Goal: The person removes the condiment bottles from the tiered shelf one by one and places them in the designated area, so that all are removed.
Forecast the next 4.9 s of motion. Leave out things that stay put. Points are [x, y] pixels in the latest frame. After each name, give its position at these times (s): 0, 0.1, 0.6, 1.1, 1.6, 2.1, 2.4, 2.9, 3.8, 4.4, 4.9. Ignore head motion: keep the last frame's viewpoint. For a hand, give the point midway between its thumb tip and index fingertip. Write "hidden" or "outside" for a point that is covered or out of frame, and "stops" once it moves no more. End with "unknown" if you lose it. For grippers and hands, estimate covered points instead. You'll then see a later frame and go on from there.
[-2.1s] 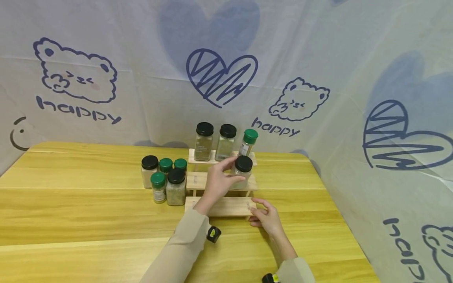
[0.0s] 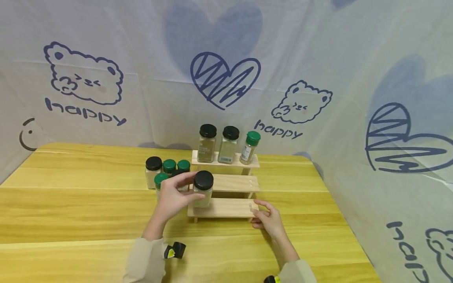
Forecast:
square black-lidded jar of pale seasoning: [202, 189] [200, 190] [185, 192] [167, 193] [155, 195] [147, 195] [144, 192] [145, 188] stops
left hand: [202, 182] [199, 183] [184, 184] [168, 187] [156, 188] [148, 187] [145, 186] [147, 181] [146, 177] [142, 174] [140, 170]

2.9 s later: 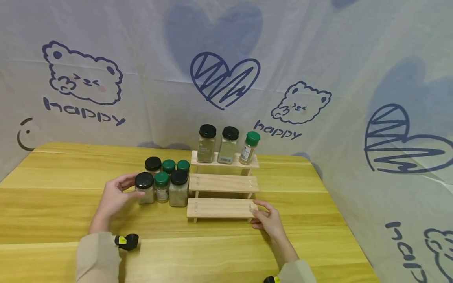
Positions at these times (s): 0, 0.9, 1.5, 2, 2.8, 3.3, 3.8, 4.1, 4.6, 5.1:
left hand: [146, 181] [145, 177] [141, 174] [139, 171] [166, 168] [178, 163] [189, 155] [193, 148] [201, 138] [206, 135]

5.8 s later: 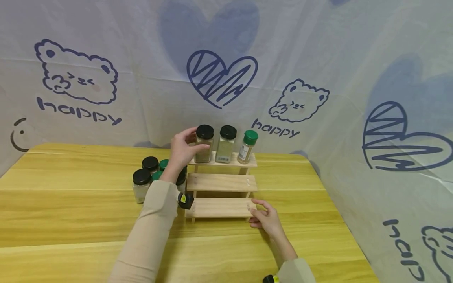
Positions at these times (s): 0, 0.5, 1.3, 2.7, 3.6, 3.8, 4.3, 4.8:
square black-lidded jar of brown spice: [204, 144] [202, 145] [199, 162] [181, 189] [174, 198] [173, 199] [171, 203] [172, 205]
left hand: [204, 136] [203, 139] [200, 155] [183, 182] [175, 191] [174, 193] [173, 196] [172, 197]

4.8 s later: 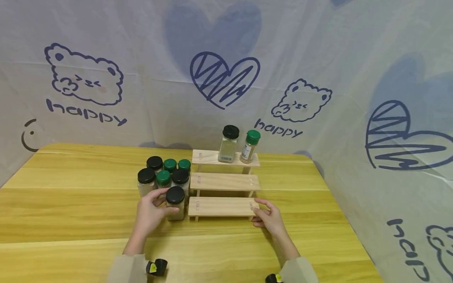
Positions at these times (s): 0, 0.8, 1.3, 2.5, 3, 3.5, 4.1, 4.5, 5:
left hand: [176, 196] [178, 196] [178, 195] [178, 182] [189, 175] [201, 166] [213, 152] [221, 142] [225, 134]

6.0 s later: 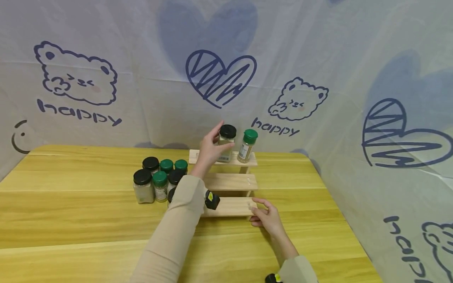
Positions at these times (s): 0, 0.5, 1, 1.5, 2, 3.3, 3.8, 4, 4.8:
square black-lidded jar of greenish spice with barcode: [226, 143] [225, 144] [225, 145] [225, 150] [219, 158] [211, 181] [206, 193] [201, 197] [183, 212]
left hand: [227, 132] [226, 133] [226, 133] [226, 140] [222, 147] [214, 173] [208, 184] [203, 188] [185, 202]

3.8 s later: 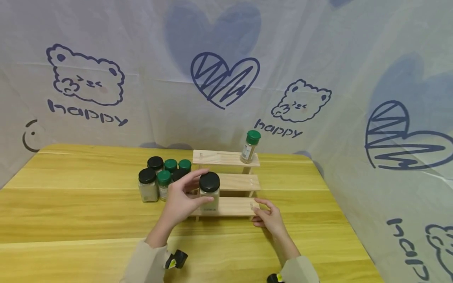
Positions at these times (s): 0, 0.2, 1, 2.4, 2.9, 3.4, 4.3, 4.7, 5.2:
square black-lidded jar of greenish spice with barcode: [210, 192] [204, 196] [186, 210] [157, 207] [160, 205] stops
left hand: [211, 183] [206, 187] [189, 200] [161, 198] [163, 196] [165, 194] [161, 195] [157, 197] [158, 198]

